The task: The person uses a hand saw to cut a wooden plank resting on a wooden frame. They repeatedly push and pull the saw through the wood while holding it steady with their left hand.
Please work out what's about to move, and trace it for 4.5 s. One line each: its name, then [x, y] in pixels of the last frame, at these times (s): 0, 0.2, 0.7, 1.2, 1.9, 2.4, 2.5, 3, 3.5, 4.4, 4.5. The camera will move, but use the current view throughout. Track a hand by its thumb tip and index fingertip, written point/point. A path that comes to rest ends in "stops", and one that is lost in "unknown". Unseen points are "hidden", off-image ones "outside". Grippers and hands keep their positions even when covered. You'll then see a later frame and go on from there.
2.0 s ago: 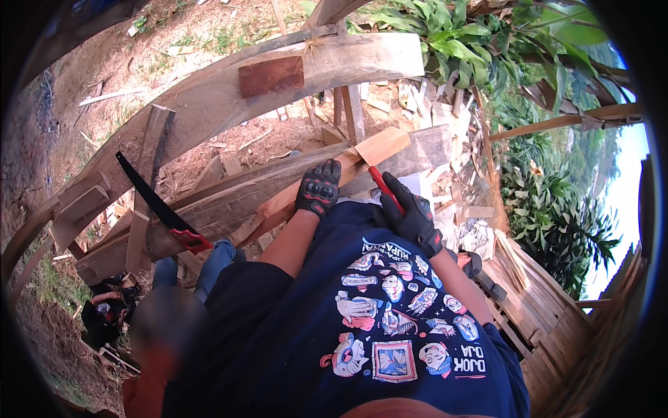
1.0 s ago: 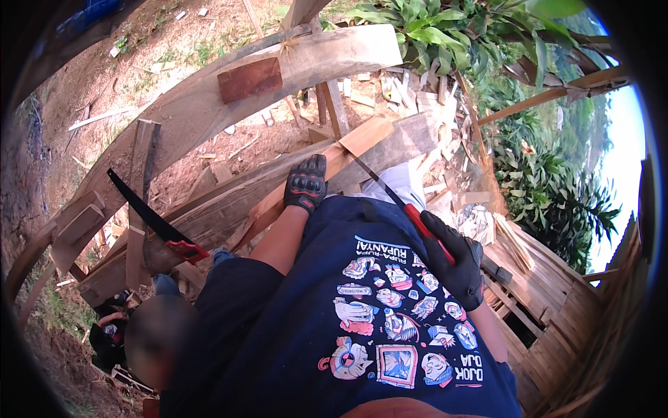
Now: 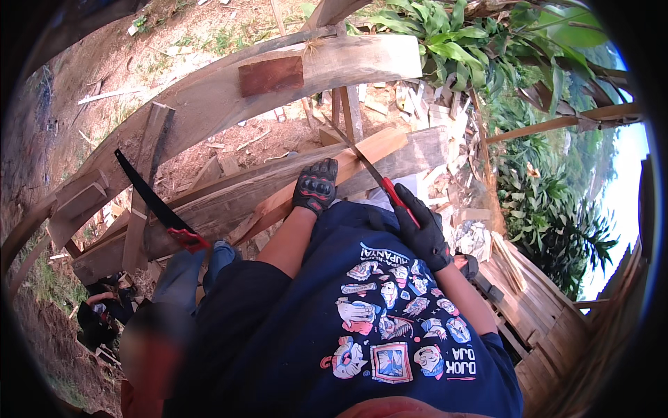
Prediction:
red-handled hand saw: [378, 178] [400, 200] [358, 152] [355, 146] [391, 192] [346, 139] [341, 135] [356, 146] [404, 207] [384, 174] [387, 179]
right hand: [398, 212]/[396, 188] [430, 244]/[429, 218] [372, 169]/[372, 155] [366, 172]/[366, 152] [415, 227]/[415, 204] [351, 147]/[349, 139] [348, 144]/[346, 136] [375, 157]/[373, 149] [433, 252]/[431, 228] [408, 198]/[407, 179] [413, 207]/[413, 188]

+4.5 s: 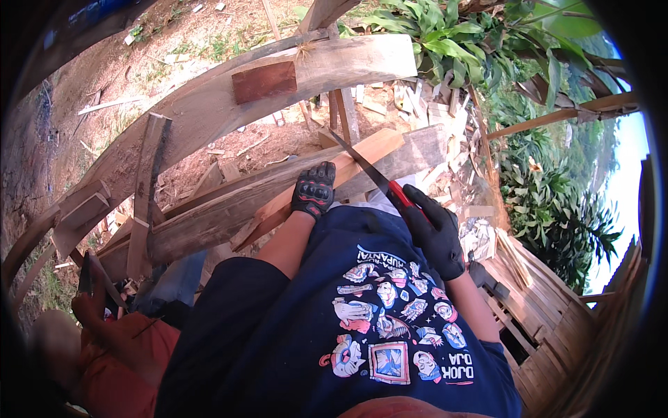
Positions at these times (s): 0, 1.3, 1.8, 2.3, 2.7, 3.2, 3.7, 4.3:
red-handled hand saw: [382, 182] [353, 155] [380, 188] [332, 131] [332, 143] [389, 197] [359, 162] [341, 139]
right hand: [409, 209]/[408, 189] [367, 179]/[368, 164] [404, 217]/[403, 197] [339, 131]/[337, 126] [344, 135]/[343, 135] [420, 234]/[418, 211] [374, 177]/[372, 162] [353, 155]/[351, 143]

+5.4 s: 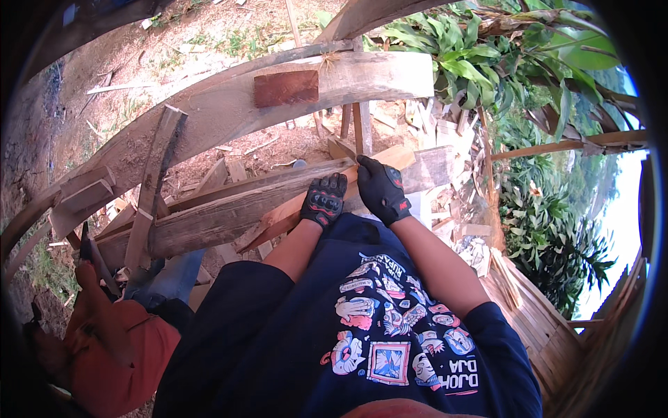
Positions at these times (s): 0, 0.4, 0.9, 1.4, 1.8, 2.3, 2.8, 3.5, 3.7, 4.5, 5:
red-handled hand saw: [356, 157] [343, 142] [390, 199] [385, 195] [361, 161] [356, 157] [348, 152] [402, 223] [407, 225] [405, 230] [403, 221]
short orange-brown wooden plank: [330, 192] [328, 196] [329, 193] [329, 194] [329, 192] [329, 194] [328, 194] [318, 178] [320, 172] [320, 182] [321, 183]
left hand: [340, 199]/[341, 175] [342, 197]/[343, 177] [341, 193]/[342, 176] [338, 194]/[341, 175] [340, 193]/[341, 173] [339, 195]/[341, 173] [341, 198]/[340, 174] [339, 186]/[328, 161] [338, 174]/[327, 142] [339, 175]/[320, 160] [340, 176]/[322, 161]
right hand: [363, 167]/[361, 161] [347, 140]/[347, 138] [412, 223]/[409, 206] [398, 217]/[397, 198] [371, 162]/[368, 157] [364, 164]/[361, 155] [355, 147]/[352, 144] [408, 258]/[416, 230] [414, 261]/[422, 234] [427, 265]/[426, 241] [431, 270]/[430, 246]

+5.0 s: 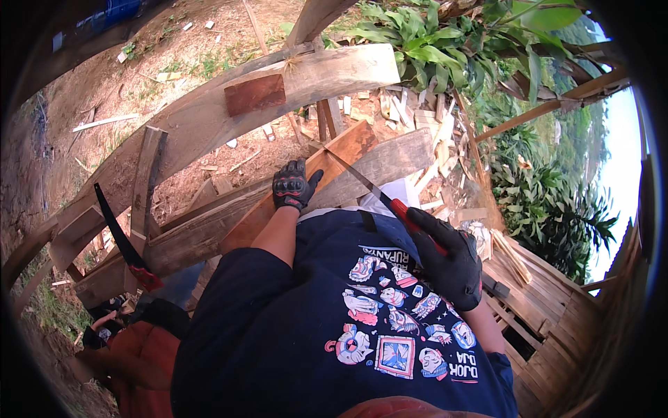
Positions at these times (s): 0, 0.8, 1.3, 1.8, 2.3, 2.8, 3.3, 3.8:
red-handled hand saw: [379, 193] [339, 148] [348, 160] [324, 141] [311, 134] [309, 112] [335, 147] [339, 153]
left hand: [320, 172]/[301, 161] [321, 172]/[303, 160] [323, 178]/[304, 164] [323, 173]/[304, 161] [322, 178]/[304, 165] [318, 171]/[299, 159] [320, 188]/[303, 165] [321, 201]/[309, 173]
right hand: [418, 238]/[412, 215] [362, 148]/[358, 142] [366, 179]/[364, 165] [331, 145]/[331, 142] [313, 137]/[314, 138] [300, 129]/[301, 131] [337, 167]/[334, 150] [343, 166]/[340, 151]

